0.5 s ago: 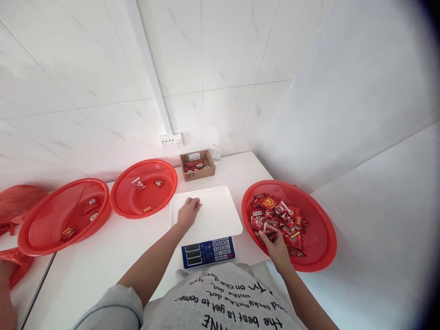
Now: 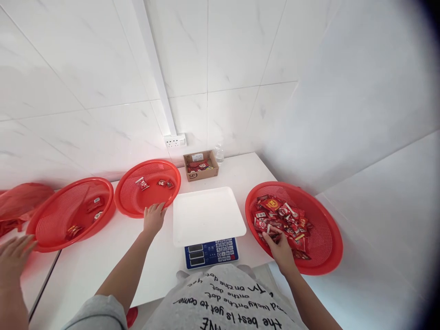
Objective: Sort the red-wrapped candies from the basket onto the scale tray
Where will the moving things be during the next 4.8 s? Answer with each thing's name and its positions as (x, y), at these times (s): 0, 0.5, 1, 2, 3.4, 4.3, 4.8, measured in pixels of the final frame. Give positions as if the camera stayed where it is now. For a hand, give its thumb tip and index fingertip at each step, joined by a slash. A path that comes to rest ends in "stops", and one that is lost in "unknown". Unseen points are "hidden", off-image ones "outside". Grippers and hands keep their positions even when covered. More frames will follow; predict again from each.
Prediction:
bunch of red-wrapped candies: (274, 232) (275, 233) (226, 239) (231, 243) (220, 238) (221, 238) (224, 236)
left hand: (165, 208)/(165, 203) (168, 210)/(168, 203) (225, 244)/(226, 242) (200, 212)/(196, 205) (223, 227)/(226, 231) (227, 229)/(228, 232) (230, 228)/(230, 231)
right hand: (264, 232)/(270, 228) (264, 230)/(270, 227) (224, 235)/(221, 231) (223, 247)/(226, 238) (260, 225)/(256, 226) (270, 229)/(271, 214) (273, 234)/(266, 221)

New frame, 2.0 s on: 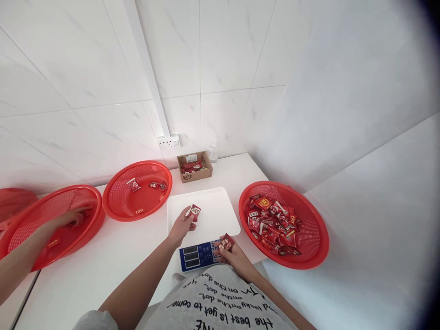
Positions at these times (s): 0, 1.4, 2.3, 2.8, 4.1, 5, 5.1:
bunch of red-wrapped candies: (226, 243) (215, 238) (216, 238) (219, 236) (231, 234) stops
left hand: (195, 213)/(191, 207) (218, 228)/(221, 231) (222, 229)/(223, 232) (225, 228)/(225, 232) (235, 224)/(236, 226) (238, 233)/(238, 234) (236, 231)/(234, 232)
right hand: (218, 248)/(220, 239) (253, 223)/(249, 225) (263, 227)/(264, 213) (266, 232)/(259, 219) (242, 240)/(233, 222) (241, 242)/(236, 225) (244, 230)/(239, 218)

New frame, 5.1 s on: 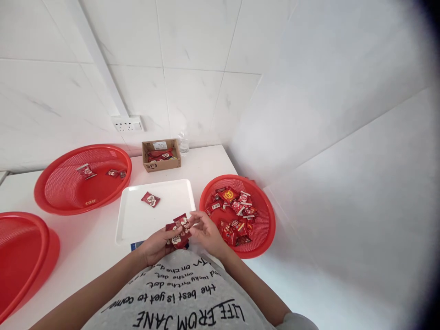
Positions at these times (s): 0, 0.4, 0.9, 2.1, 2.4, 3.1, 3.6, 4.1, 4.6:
bunch of red-wrapped candies: (177, 234) (169, 233) (174, 228) (170, 230) (163, 235) (141, 249) (141, 248) (141, 246) (151, 242)
dark red candy with white emblem: hidden hidden hidden hidden (225, 193) (159, 213) stops
dark red candy with white emblem: hidden hidden hidden hidden hidden (178, 214) (174, 204) (165, 201) (165, 201)
left hand: (184, 228)/(185, 228) (175, 228)/(175, 227) (179, 224)/(178, 224) (175, 225)/(175, 225) (168, 229)/(167, 229) (146, 241)/(149, 240) (146, 241)/(149, 240) (147, 240)/(150, 239) (157, 236)/(156, 229)
right hand: (192, 227)/(190, 214) (224, 200)/(228, 192) (230, 206)/(230, 198) (220, 201)/(219, 197) (227, 191)/(227, 190) (175, 213)/(172, 204) (164, 225)/(163, 210) (190, 206)/(187, 197) (224, 206)/(225, 200)

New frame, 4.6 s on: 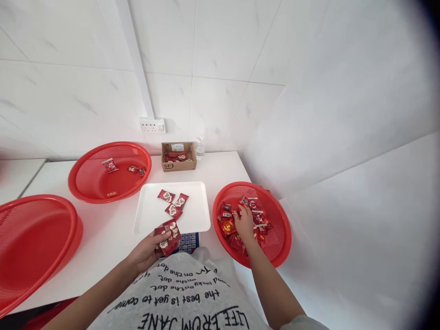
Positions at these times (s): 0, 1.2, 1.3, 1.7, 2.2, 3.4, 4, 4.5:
bunch of red-wrapped candies: (167, 237) (186, 238) (183, 236) (180, 235) (182, 234) (157, 240) (136, 246) (126, 248)
dark red candy with white emblem: (173, 211) (173, 211) (173, 211) (173, 211) (173, 211) (173, 211) (167, 216) (167, 218)
left hand: (174, 232)/(172, 226) (189, 229)/(191, 228) (189, 228)/(191, 229) (184, 226)/(186, 229) (186, 226)/(188, 229) (158, 227)/(160, 226) (138, 231)/(142, 228) (129, 234)/(134, 232)
right hand: (237, 212)/(239, 206) (190, 231)/(186, 223) (211, 215)/(209, 209) (247, 216)/(245, 210) (242, 206)/(238, 202) (197, 197)/(192, 196) (168, 221)/(167, 210) (169, 209)/(175, 196)

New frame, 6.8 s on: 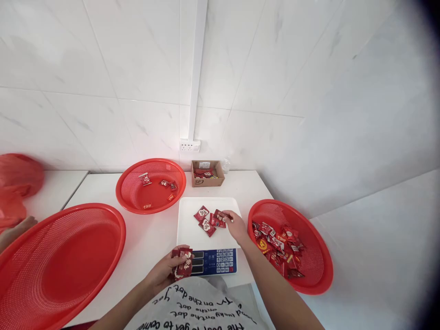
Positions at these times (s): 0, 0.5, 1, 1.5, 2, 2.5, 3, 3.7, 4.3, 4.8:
bunch of red-wrapped candies: (181, 262) (185, 259) (188, 259) (191, 257) (192, 260) (192, 261) (203, 265) (235, 263) (232, 264) (233, 272)
dark red candy with white emblem: (208, 226) (208, 226) (207, 225) (202, 241) hidden hidden hidden hidden hidden hidden
bright red candy packet: (217, 220) (217, 220) (217, 220) (217, 220) (218, 219) (219, 211) stops
dark red wrapped candy: (221, 216) (212, 207) hidden hidden hidden hidden hidden hidden hidden hidden
left hand: (189, 255)/(189, 247) (190, 251)/(188, 240) (191, 245)/(193, 242) (193, 246)/(197, 245) (195, 251)/(196, 247) (195, 256)/(197, 248) (203, 255)/(211, 252) (239, 260)/(236, 255) (235, 253)/(232, 249) (235, 257)/(231, 252)
right hand: (225, 217)/(220, 212) (217, 209)/(214, 206) (208, 233)/(206, 225) (202, 248)/(201, 238) (215, 235)/(212, 227) (209, 238)/(207, 229) (207, 269)/(207, 256) (272, 248)/(263, 244) (280, 244)/(277, 234) (276, 252)/(272, 238)

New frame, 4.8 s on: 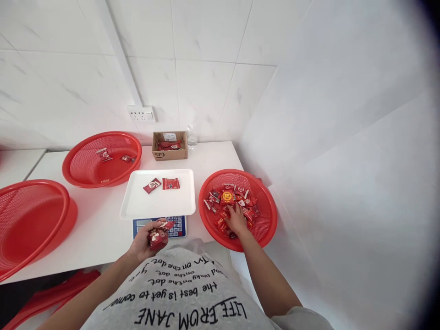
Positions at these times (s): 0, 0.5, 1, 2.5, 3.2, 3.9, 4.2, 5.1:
bunch of red-wrapped candies: (159, 236) (160, 235) (156, 232) (141, 227) (143, 227) (150, 230) (150, 230) (142, 230)
red candy with gold print: hidden hidden (226, 209) (161, 197) (154, 198) stops
small red candy: hidden hidden hidden hidden hidden (226, 211) (229, 209) (169, 194)
left hand: (163, 224)/(163, 219) (164, 224)/(164, 220) (160, 221)/(161, 216) (146, 216)/(148, 213) (148, 216)/(149, 212) (155, 220)/(157, 216) (154, 220)/(156, 216) (146, 219)/(148, 215)
right hand: (227, 218)/(228, 206) (227, 224)/(225, 213) (226, 211)/(224, 205) (160, 208)/(168, 194) (195, 201)/(192, 197) (225, 211)/(223, 208) (227, 207)/(225, 207) (178, 199)/(180, 188)

